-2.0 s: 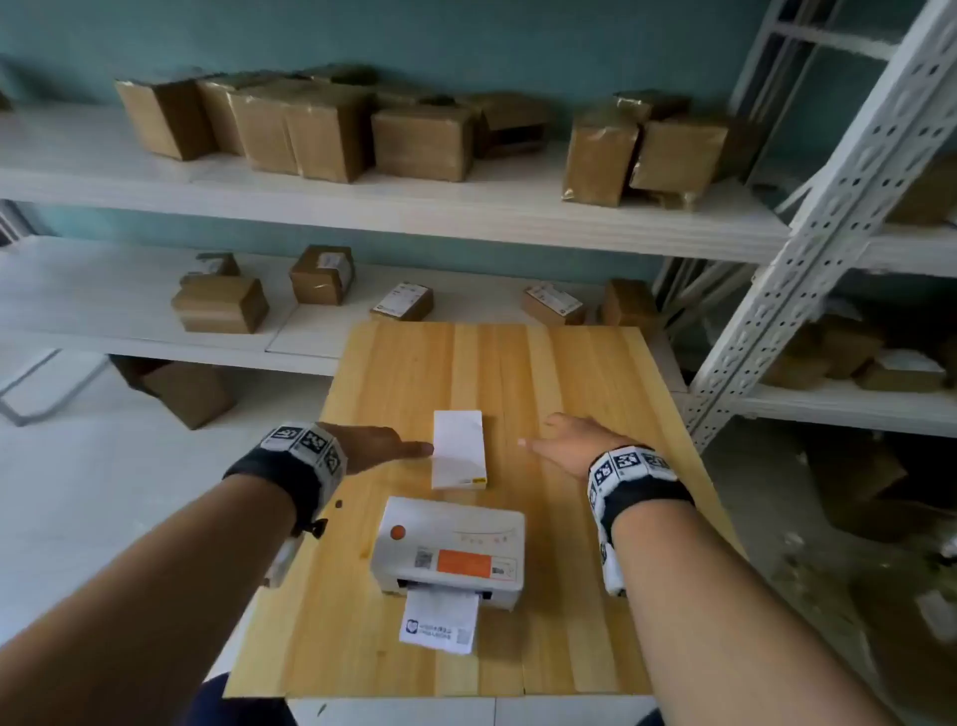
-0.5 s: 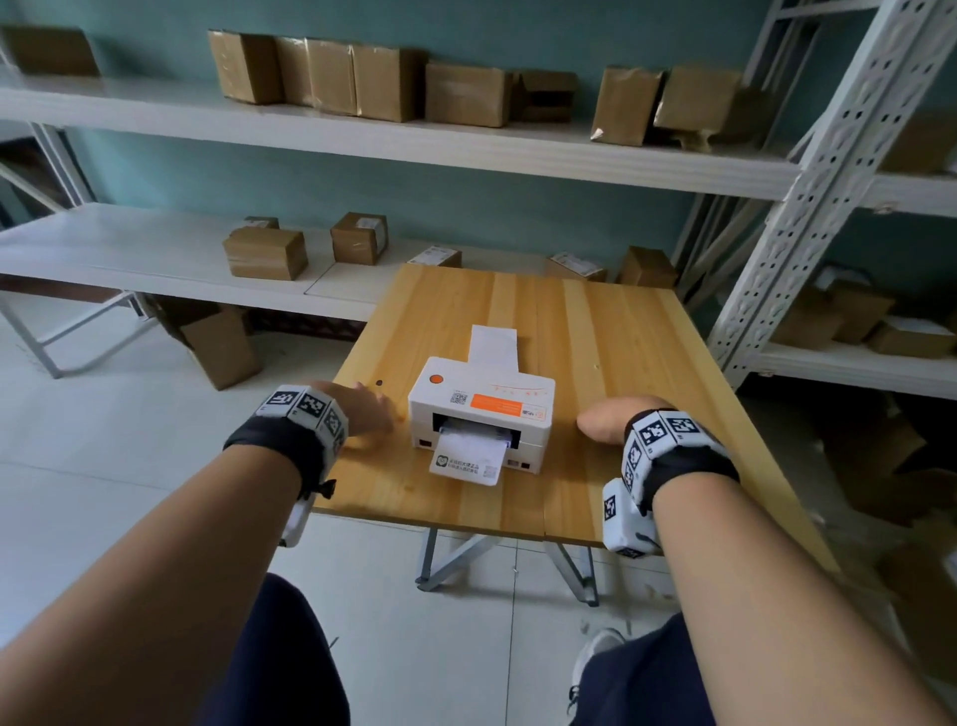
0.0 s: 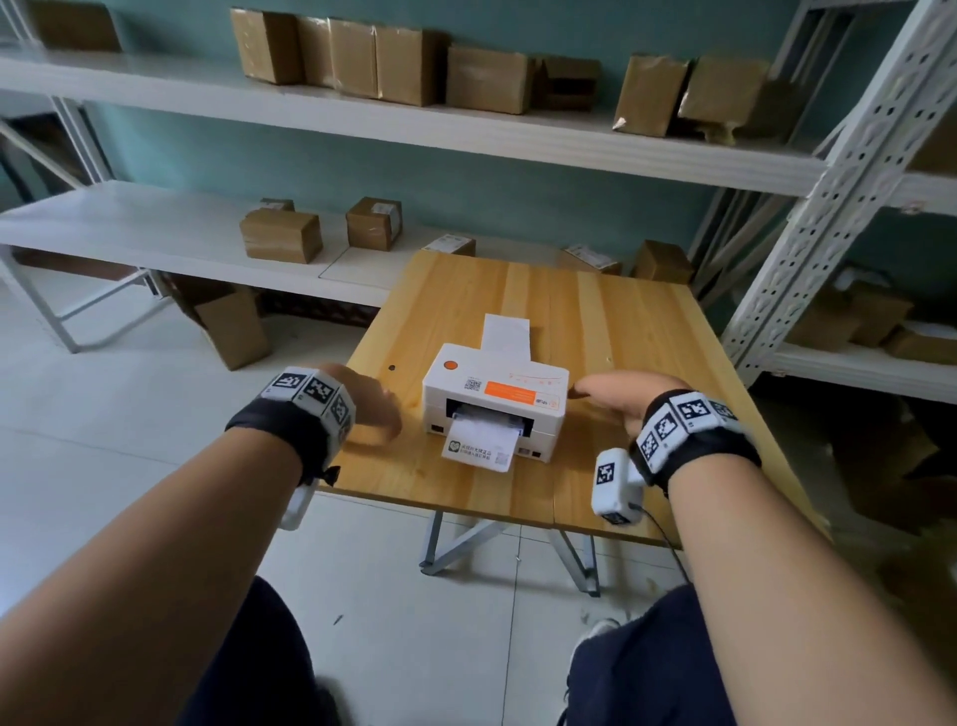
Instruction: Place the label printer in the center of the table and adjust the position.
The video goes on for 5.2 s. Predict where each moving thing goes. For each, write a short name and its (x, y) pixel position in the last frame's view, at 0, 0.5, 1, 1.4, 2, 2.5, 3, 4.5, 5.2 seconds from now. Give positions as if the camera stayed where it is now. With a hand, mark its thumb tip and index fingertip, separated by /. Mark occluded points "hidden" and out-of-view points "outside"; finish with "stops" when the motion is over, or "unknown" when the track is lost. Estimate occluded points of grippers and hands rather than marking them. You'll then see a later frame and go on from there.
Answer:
left hand: (385, 431)/(383, 402) (442, 429)/(425, 381) (449, 414)/(460, 347) (445, 414)/(444, 342) (428, 375)/(451, 352) (428, 369)/(444, 339) (430, 369)/(448, 345) (427, 368)/(453, 355) (439, 366)/(465, 368)
right hand: (565, 396)/(581, 400) (543, 349)/(553, 358) (532, 419)/(564, 339) (542, 417)/(556, 348) (568, 391)/(545, 368) (564, 391)/(547, 372) (566, 397)/(550, 373) stops

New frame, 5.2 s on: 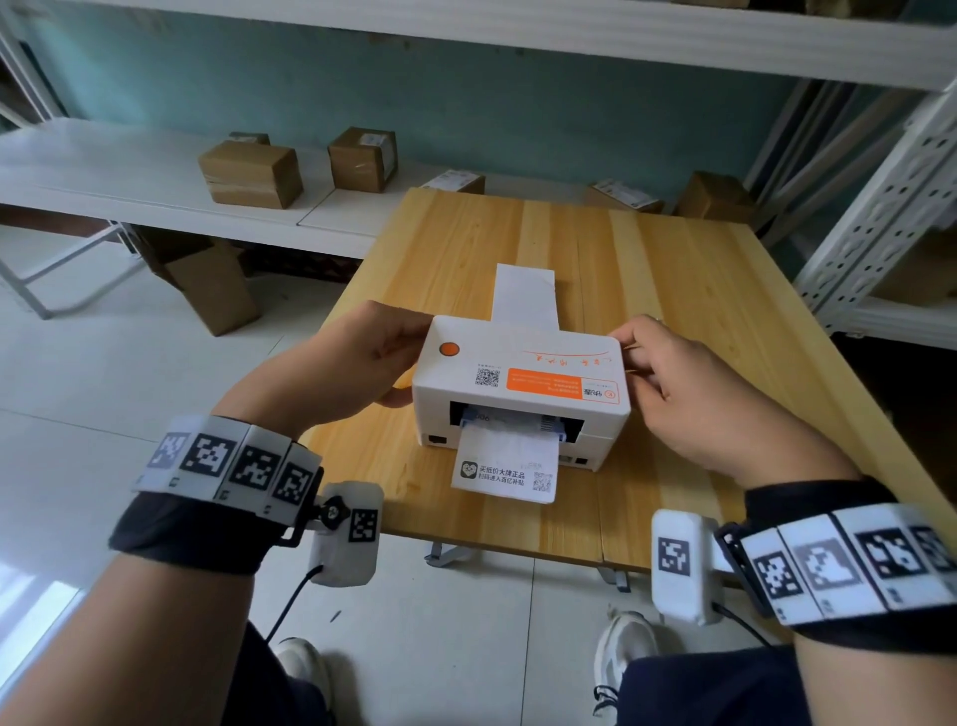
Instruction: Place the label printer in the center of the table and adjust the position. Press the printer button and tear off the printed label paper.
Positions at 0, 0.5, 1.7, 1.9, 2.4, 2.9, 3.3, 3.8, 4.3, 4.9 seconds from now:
left hand: (434, 338)/(470, 340) (418, 342)/(449, 342) (416, 346)/(442, 335) (413, 346)/(439, 337) (418, 337)/(436, 325) (415, 343)/(439, 321) (421, 345)/(449, 314) (488, 393)/(463, 347) (484, 401)/(453, 349) (481, 404)/(455, 351)
right hand: (618, 376)/(597, 351) (623, 375)/(593, 351) (625, 371)/(594, 344) (623, 373)/(594, 344) (627, 366)/(601, 339) (621, 374)/(599, 339) (574, 380)/(600, 298) (581, 396)/(588, 298) (591, 296)/(563, 327) (609, 302)/(578, 343)

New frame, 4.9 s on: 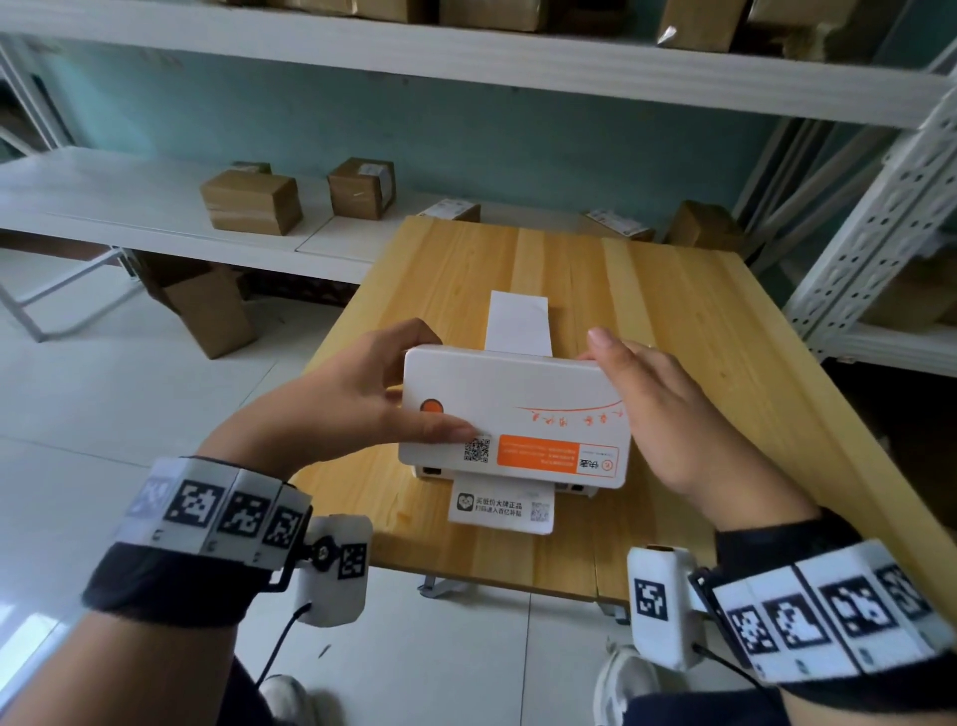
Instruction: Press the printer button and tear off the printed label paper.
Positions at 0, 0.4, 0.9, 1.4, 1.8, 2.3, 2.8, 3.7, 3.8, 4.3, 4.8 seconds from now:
printed shipping label: (501, 503) (501, 503) (501, 503) (502, 506) (496, 523) (494, 520) (489, 524) (486, 519) (489, 514) (496, 467) (559, 347)
left hand: (472, 433)/(447, 379) (483, 444)/(450, 379) (474, 445)/(454, 381) (476, 443)/(455, 380) (474, 442)/(458, 379) stops
right hand: (599, 333)/(569, 372) (607, 316)/(564, 408) (609, 315)/(574, 345) (609, 312)/(582, 335) (608, 309)/(559, 345) (605, 312)/(541, 370) (509, 514)/(499, 403) (531, 529)/(533, 527) (530, 514)/(528, 526) (545, 485)/(543, 477) (612, 342)/(606, 347)

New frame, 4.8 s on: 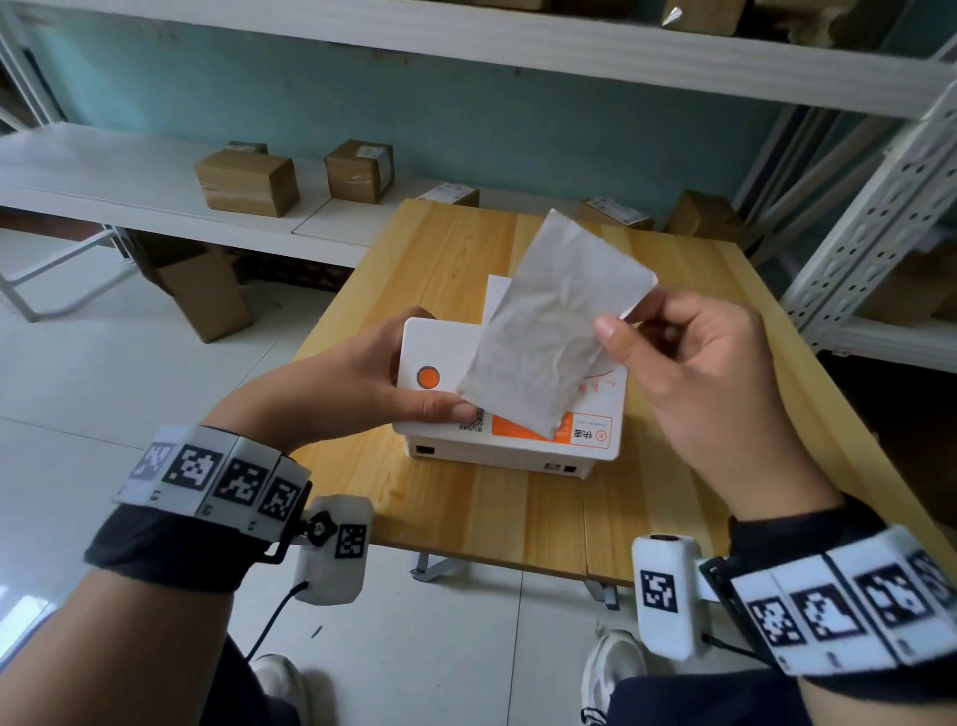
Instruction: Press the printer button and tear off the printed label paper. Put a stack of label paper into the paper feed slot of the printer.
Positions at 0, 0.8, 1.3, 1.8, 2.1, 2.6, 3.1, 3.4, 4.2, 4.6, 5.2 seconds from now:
printed shipping label: (553, 322) (649, 268) (717, 404) (715, 434) (724, 429) stops
left hand: (469, 409)/(459, 357) (469, 410)/(462, 355) (470, 413)/(464, 355) (470, 415)/(461, 357) (466, 420)/(460, 356) (477, 398)/(450, 367) (384, 268)/(411, 327) (401, 305)/(428, 325) (419, 375)/(426, 374) (413, 380)/(423, 370) (417, 365)/(422, 365)
right hand: (607, 321)/(601, 327) (710, 315)/(693, 288) (719, 393)/(712, 383) (709, 394)/(712, 415) (702, 355)/(692, 341) (574, 400)/(574, 360) (560, 456)/(584, 369) (556, 441)/(585, 370) (575, 331)/(569, 293) (523, 355)/(508, 299) (531, 344)/(528, 349)

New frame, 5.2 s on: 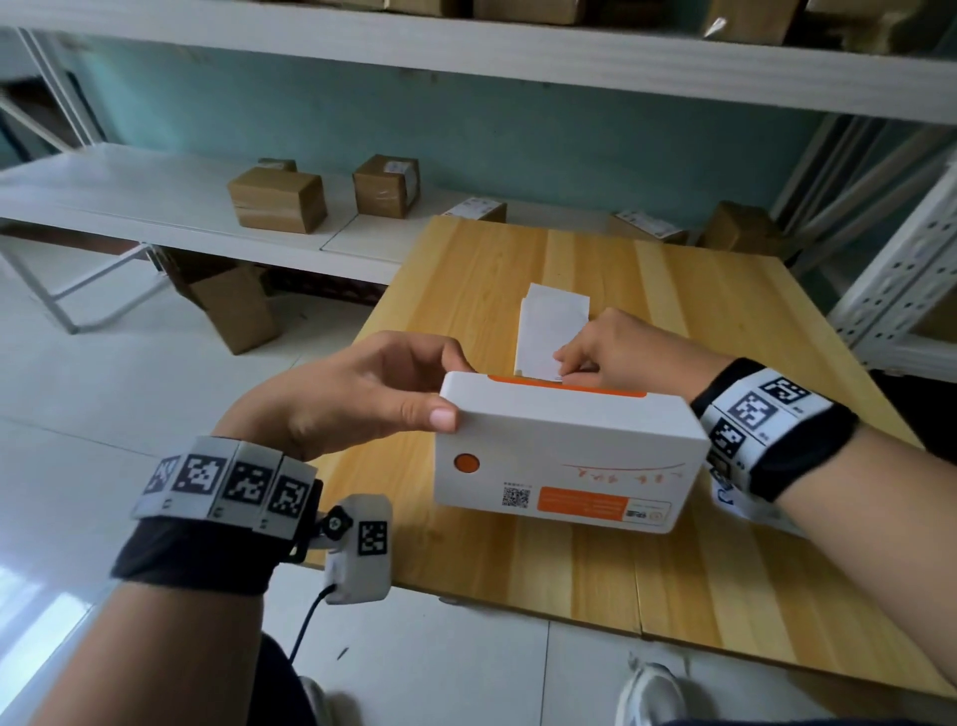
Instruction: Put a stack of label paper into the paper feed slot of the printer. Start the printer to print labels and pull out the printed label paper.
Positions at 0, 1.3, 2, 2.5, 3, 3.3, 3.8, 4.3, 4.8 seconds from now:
blank white label paper: (550, 331) (582, 331) (597, 330) (556, 335) (563, 349) (577, 348) (575, 353) (573, 356) (567, 357)
left hand: (466, 415)/(465, 406) (483, 441)/(484, 398) (503, 469)/(521, 413) (506, 460)/(535, 413) (515, 454)/(536, 408) stops
right hand: (572, 373)/(567, 377) (648, 357)/(612, 391) (692, 349)/(614, 404) (679, 364)/(601, 400) (675, 353)/(598, 389) (676, 355)/(599, 391) (700, 350)/(597, 356) (712, 350)/(613, 333) (708, 350)/(610, 337)

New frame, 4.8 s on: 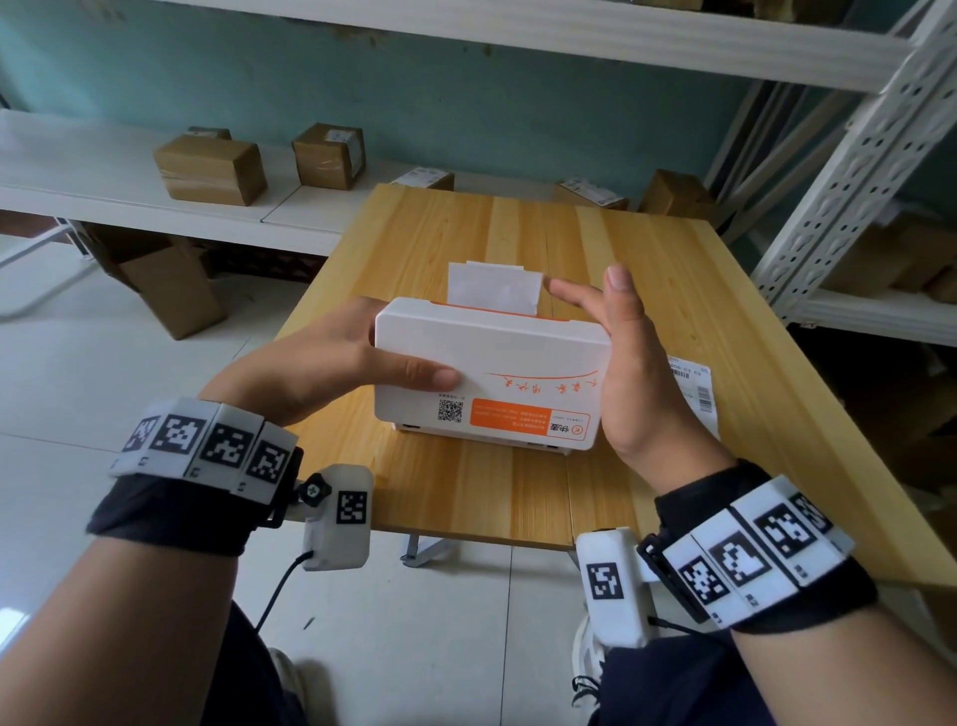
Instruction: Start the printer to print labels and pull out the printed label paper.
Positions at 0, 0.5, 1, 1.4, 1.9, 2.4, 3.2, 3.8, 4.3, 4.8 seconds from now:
blank white label paper: (493, 290) (499, 294) (497, 298) (500, 295) (497, 295) (495, 300) (495, 299) (495, 298) (502, 460) (502, 460)
right hand: (617, 276)/(537, 277) (608, 280)/(534, 290) (596, 278)/(531, 322) (590, 280)/(527, 308) (584, 281)/(530, 306) (572, 293)/(523, 320) (560, 296)/(537, 302) (558, 296)/(525, 310) (563, 295)/(522, 299) (569, 296)/(531, 334)

